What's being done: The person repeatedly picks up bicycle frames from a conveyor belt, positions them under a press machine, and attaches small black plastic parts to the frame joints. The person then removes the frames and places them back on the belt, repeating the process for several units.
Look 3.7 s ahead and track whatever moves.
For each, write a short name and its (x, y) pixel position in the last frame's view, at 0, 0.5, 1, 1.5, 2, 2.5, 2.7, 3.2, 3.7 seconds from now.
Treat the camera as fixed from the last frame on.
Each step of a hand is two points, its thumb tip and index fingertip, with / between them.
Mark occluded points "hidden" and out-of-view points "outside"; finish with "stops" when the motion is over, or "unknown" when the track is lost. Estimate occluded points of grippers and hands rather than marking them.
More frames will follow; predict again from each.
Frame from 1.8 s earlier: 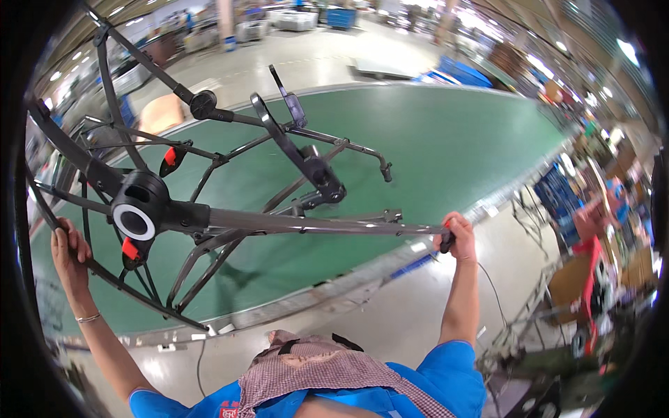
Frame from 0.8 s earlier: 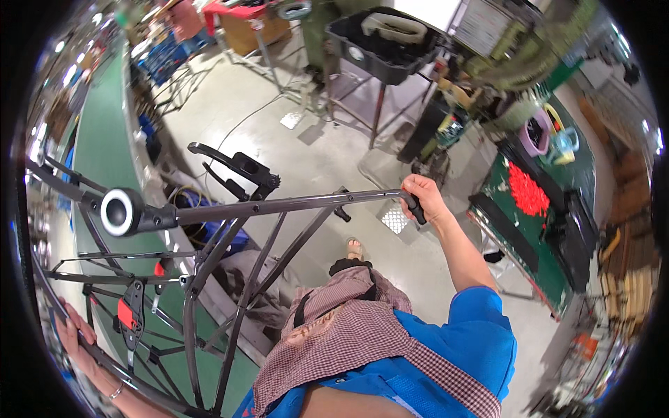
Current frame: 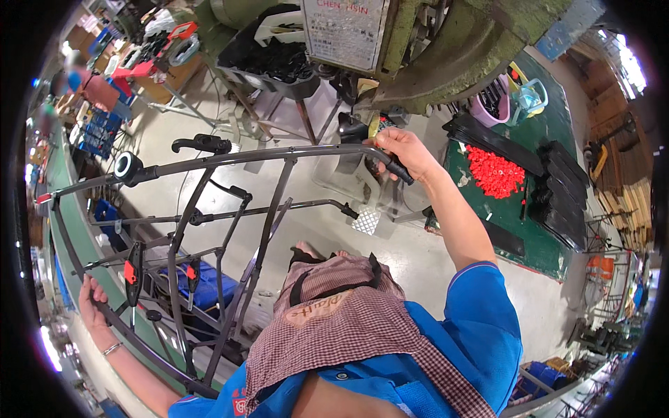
dark metal tube frame: (193, 240) (214, 176) (219, 159) (219, 155) (220, 156) (214, 155) (226, 161) (210, 155) (191, 185)
long black plastic strip: (353, 131) (353, 131) (353, 131) (353, 131) (353, 131) (355, 146) (370, 149) hidden hidden
small red plastic cap: hidden hidden hidden (365, 126) (359, 126) (368, 125) (372, 124) (398, 155) (377, 197)
left hand: (84, 273)/(89, 274) (122, 193)/(122, 200) (135, 166)/(138, 171) (135, 153)/(138, 159) (133, 156)/(137, 163) (133, 156)/(135, 163) (135, 153)/(137, 161) (139, 157)/(138, 165) (129, 181)/(125, 187)
right hand: (381, 136)/(376, 147) (404, 118)/(400, 117) (392, 127)/(397, 126) (354, 129)/(370, 124) (392, 151)/(413, 150) (371, 149)/(389, 137) (291, 171)/(295, 166) (294, 185)/(294, 181) (284, 218)/(280, 213)

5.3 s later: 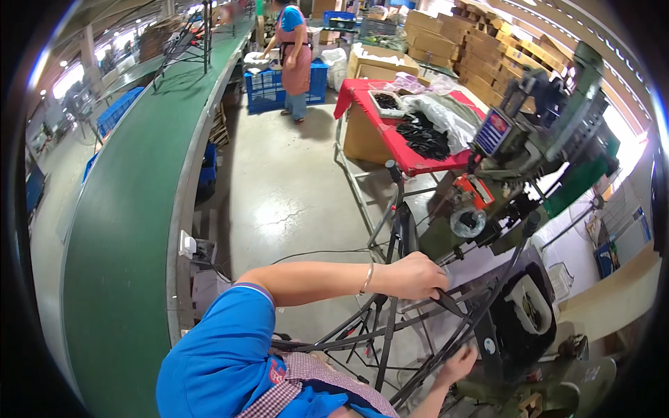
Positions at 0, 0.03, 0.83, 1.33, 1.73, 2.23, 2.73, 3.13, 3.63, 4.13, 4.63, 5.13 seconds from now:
dark metal tube frame: (413, 324) (410, 321) (418, 336) (424, 342) (417, 328) (423, 308) (435, 281) (429, 287) (428, 288) (425, 300) (364, 352) (361, 361)
long black plastic strip: (445, 300) (446, 297) (445, 229) (430, 225) (421, 221) (422, 237) (428, 235) (428, 238) (428, 237) (431, 231) hidden hidden
left hand: (434, 300)/(435, 291) (435, 293)/(435, 283) (444, 201)/(440, 201) (456, 186)/(456, 183) (459, 185)/(460, 181) (448, 181)/(447, 186) (447, 168)/(448, 169) (440, 176)/(443, 171) (437, 177)/(442, 175) (442, 173)/(447, 169) (386, 207)/(399, 205) (449, 348)/(464, 358)
right hand: (456, 347)/(456, 348) (458, 354)/(456, 358) (422, 413)/outside outside (409, 399)/(394, 409) (414, 375)/(399, 386) (431, 354)/(419, 364) (427, 350)/(414, 361) (431, 349)/(417, 358) (423, 353)/(408, 362) (372, 338)/(362, 350) (318, 305)/(314, 313)

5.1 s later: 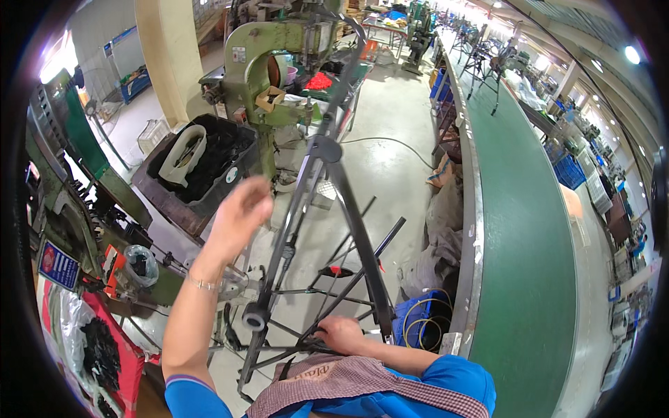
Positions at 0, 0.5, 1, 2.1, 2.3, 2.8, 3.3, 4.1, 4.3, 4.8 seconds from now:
dark metal tube frame: (314, 266) (272, 330) (224, 379) hidden hidden hidden hidden hidden hidden hidden
small flat black plastic piece: hidden hidden hidden hidden hidden hidden hidden hidden (132, 374) (143, 337)
right hand: (317, 334)/(325, 330) (328, 389)/(330, 384) outside/(290, 414) (263, 334)/(261, 327) (202, 287)/(198, 280) (146, 265)/(144, 261) (162, 252)/(162, 251) (134, 282)/(142, 286) (130, 255)/(135, 255) (137, 253)/(140, 251)

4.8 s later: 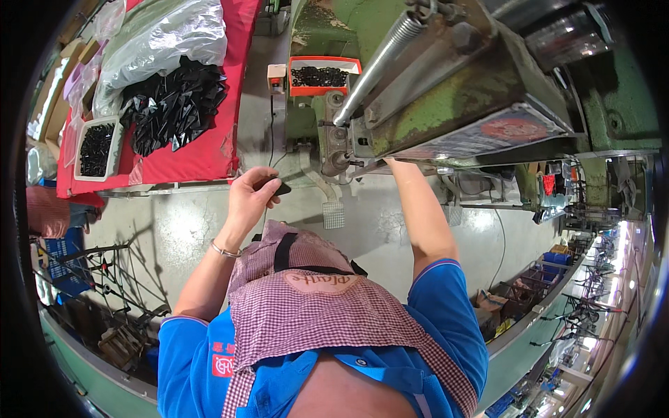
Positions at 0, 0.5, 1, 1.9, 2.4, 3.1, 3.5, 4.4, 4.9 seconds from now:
long black plastic strip: hidden hidden hidden hidden hidden (569, 222) (561, 219) (580, 227) (556, 241)
small flat black plastic piece: (278, 188) (341, 162) hidden hidden hidden hidden hidden hidden hidden
small black plastic clip: hidden hidden hidden hidden (482, 151) (513, 179) (523, 226) (535, 231) (541, 233)
left hand: (277, 182)/(277, 176) (338, 143)/(341, 143) (315, 153)/(319, 157) (490, 163)/(489, 158) (478, 157)/(482, 153) (513, 179)/(515, 179) (523, 229)/(522, 227) (534, 224)/(534, 221) (541, 234)/(541, 231)
right hand: (373, 112)/(376, 112) (372, 117)/(375, 115) (396, 161)/(398, 155) (476, 260)/(475, 259) (542, 231)/(540, 231) (546, 205)/(546, 208) (541, 211)/(539, 208) (578, 243)/(579, 241) (559, 236)/(563, 231)

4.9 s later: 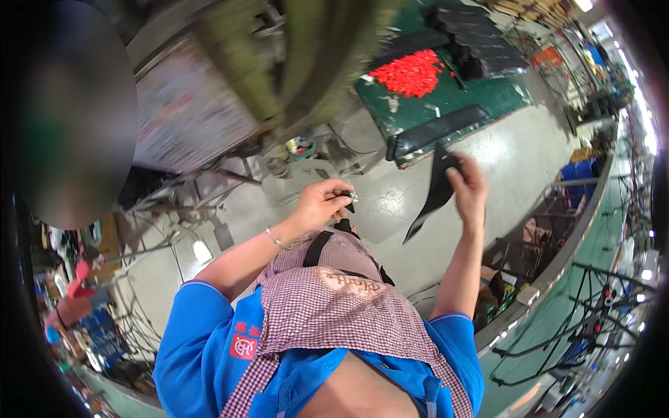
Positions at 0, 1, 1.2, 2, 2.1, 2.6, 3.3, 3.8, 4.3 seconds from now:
dark metal tube frame: (585, 326) (585, 326) (585, 326) (585, 326) (585, 326) (585, 326) (585, 326) (585, 326) (565, 374)
long black plastic strip: (437, 188) (279, 193) (274, 188) (300, 179) (298, 181) (309, 182) stops
small black plastic clip: (346, 199) (261, 156) hidden hidden hidden hidden hidden hidden hidden
small red plastic cap: hidden hidden hidden hidden (413, 93) hidden hidden hidden (445, 387)
left hand: (347, 200)/(351, 193) (271, 149)/(277, 145) (259, 154)/(266, 151) (254, 168)/(253, 161) (255, 171)/(252, 163) (257, 201)/(261, 201) (403, 257)/(402, 257) (494, 308)/(491, 307) (607, 302)/(613, 295)
right hand: (449, 172)/(454, 153) (285, 163)/(287, 150) (282, 164)/(283, 153) (408, 98)/(415, 98) (409, 96)/(414, 97) (426, 182)/(430, 181) (469, 336)/(470, 336) (452, 393)/(451, 390) (448, 392)/(445, 386)

